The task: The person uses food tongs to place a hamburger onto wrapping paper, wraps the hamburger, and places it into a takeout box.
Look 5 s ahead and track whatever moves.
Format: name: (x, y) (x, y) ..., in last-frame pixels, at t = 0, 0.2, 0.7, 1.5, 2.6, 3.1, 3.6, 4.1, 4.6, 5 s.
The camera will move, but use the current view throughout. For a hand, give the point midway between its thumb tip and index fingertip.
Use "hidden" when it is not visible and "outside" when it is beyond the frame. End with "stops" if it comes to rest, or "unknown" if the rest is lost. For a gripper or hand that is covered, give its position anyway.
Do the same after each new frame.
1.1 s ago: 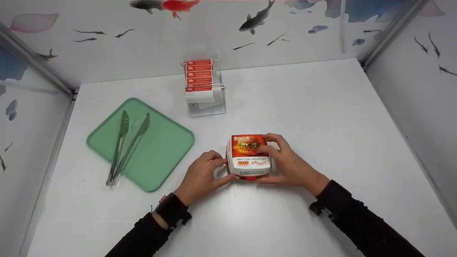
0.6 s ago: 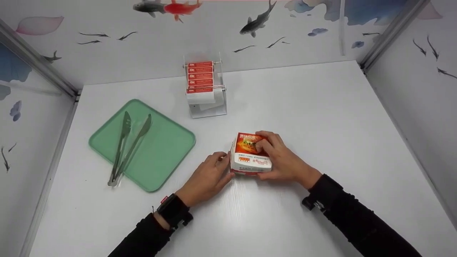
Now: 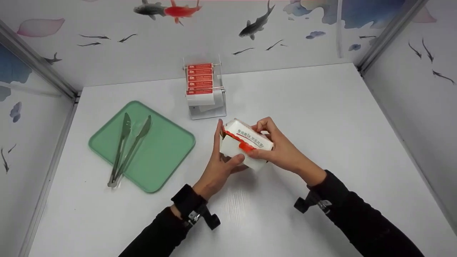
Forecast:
left hand: (235, 136) (237, 132) (237, 129) (233, 128) (235, 128) (233, 129) (231, 126) (238, 128) (235, 129) (235, 132)
right hand: (256, 144) (254, 144) (243, 129) (243, 125) (244, 146) (244, 149) (243, 143) (244, 150) (252, 143) (251, 146)

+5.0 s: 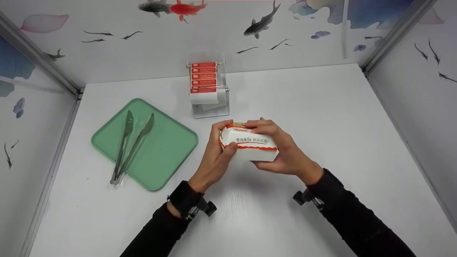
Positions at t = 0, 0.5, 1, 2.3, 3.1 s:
red and white burger takeout box: (248, 143) (243, 134) (247, 132) (244, 128) (242, 138)
left hand: (239, 132) (230, 124) (237, 130) (234, 140) (233, 149)
right hand: (255, 146) (259, 124) (263, 127) (261, 134) (259, 143)

